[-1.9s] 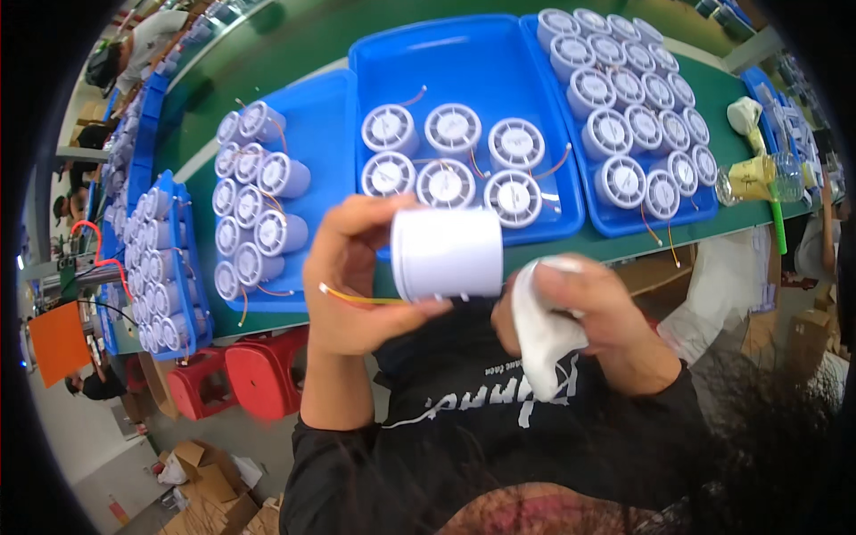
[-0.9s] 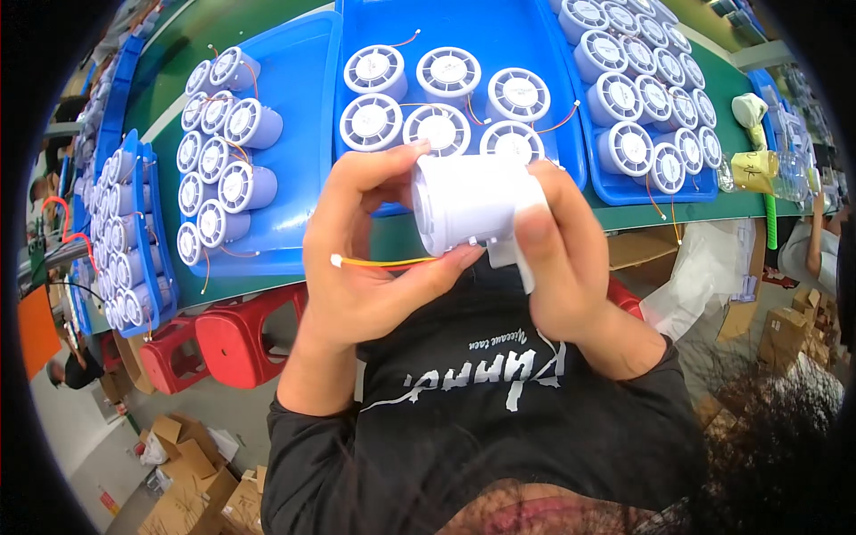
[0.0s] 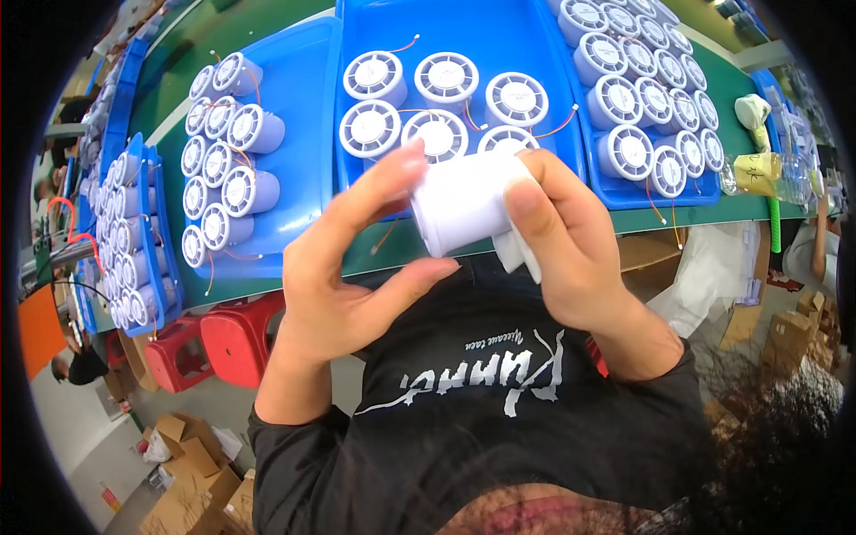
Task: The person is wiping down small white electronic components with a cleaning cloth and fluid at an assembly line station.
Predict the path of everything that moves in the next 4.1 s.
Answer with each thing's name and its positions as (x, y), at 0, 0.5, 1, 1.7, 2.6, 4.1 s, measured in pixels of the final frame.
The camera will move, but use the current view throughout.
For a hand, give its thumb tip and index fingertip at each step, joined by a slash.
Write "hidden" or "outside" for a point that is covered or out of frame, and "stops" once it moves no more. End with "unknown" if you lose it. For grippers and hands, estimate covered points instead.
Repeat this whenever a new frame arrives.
white cleaning cloth: (516, 243) (520, 250) (528, 253) (545, 207) (565, 235) (486, 188)
white cylindrical wired component: (465, 202) (473, 208) (484, 209) (487, 200) (508, 221) (463, 222)
left hand: (452, 260)/(415, 150) (447, 262)/(426, 169) (454, 251)/(427, 155) (462, 251)/(441, 150) (477, 272)/(455, 158) (440, 264)/(387, 155)
right hand: (516, 187)/(494, 206) (526, 189)/(495, 205) (516, 220)/(515, 211) (524, 237)/(524, 210) (539, 255)/(541, 227) (502, 254)/(512, 212)

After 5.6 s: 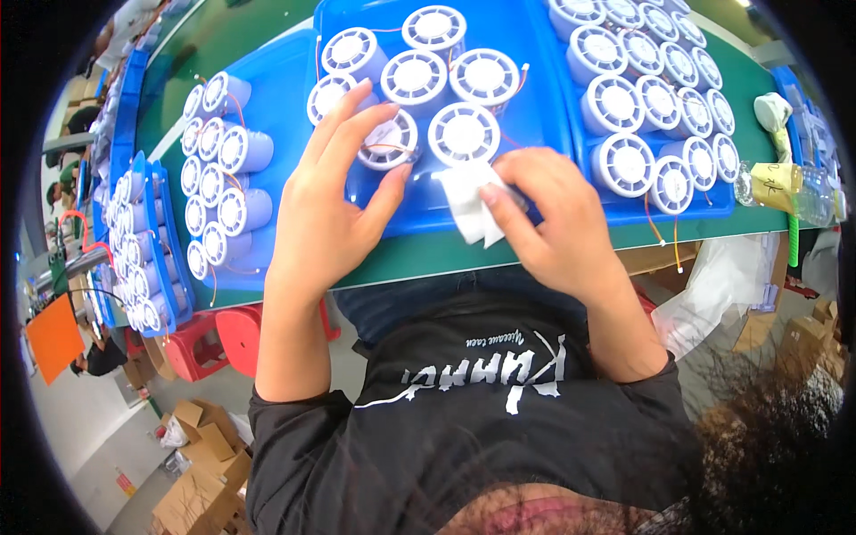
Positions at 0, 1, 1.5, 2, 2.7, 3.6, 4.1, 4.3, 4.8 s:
white cleaning cloth: (471, 199) (456, 106) (442, 121) (440, 123) (440, 127) (433, 116) (431, 288) (438, 300) (514, 353)
white cylindrical wired component: (388, 140) (443, 9) stops
white cylindrical wired component: (330, 100) (328, 34) (348, 48) (369, 26) (347, 70) (390, 31) stops
left hand: (396, 165)/(390, 111) (427, 54)/(424, 39) (358, 52)/(352, 38) (391, 28)/(397, 3) (366, 71)/(358, 32) (385, 110)/(366, 60) (395, 269)/(394, 259) (400, 289)/(393, 285) (430, 327)/(438, 321)
right hand: (493, 193)/(503, 181) (463, 87)/(472, 82) (450, 104)/(461, 100) (449, 108)/(462, 104) (447, 114)/(462, 107) (447, 86)/(444, 107) (448, 265)/(426, 270) (485, 259)/(458, 263) (638, 336)/(511, 321)

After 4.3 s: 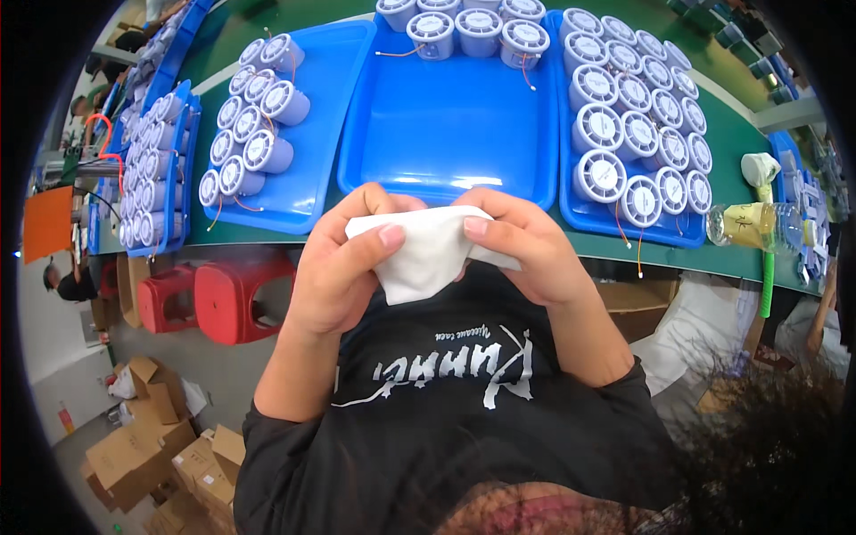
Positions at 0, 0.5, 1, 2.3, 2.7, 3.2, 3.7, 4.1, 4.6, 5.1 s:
white cleaning cloth: (423, 249) (482, 301) (502, 296) (409, 335) (434, 329) (437, 250) (429, 190) (428, 175) (441, 199) (420, 207)
left hand: (394, 226)/(388, 226) (414, 253)/(420, 259) (461, 325)/(458, 300) (403, 336)/(398, 324) (386, 285)/(392, 295) (394, 199)/(411, 201) (377, 172)/(419, 153) (395, 184)/(404, 137) (357, 224)/(368, 236) (410, 231)/(411, 202)
right hand: (470, 221)/(446, 226) (598, 307)/(483, 275) (561, 276)/(500, 277) (428, 335)/(425, 310) (477, 311)/(460, 307) (505, 220)/(481, 236) (506, 184)/(467, 151) (470, 175)/(470, 147) (476, 221)/(484, 221) (473, 214)/(408, 198)

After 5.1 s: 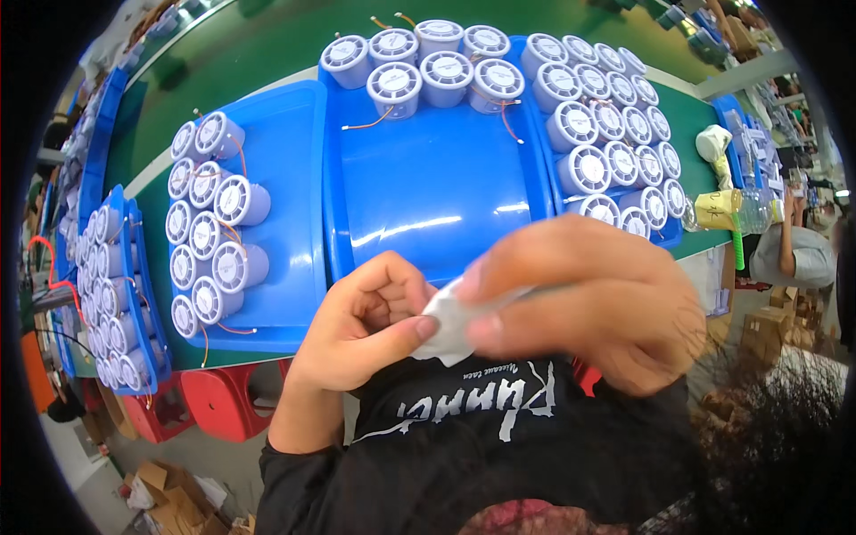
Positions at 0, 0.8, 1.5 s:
white cleaning cloth: (455, 321) (424, 283) (413, 240)
left hand: (431, 330)/(422, 300) (398, 259)/(419, 227) (375, 219)/(409, 194)
right hand: (537, 340)/(484, 353) (687, 293)/(679, 232) (712, 229)/(733, 219)

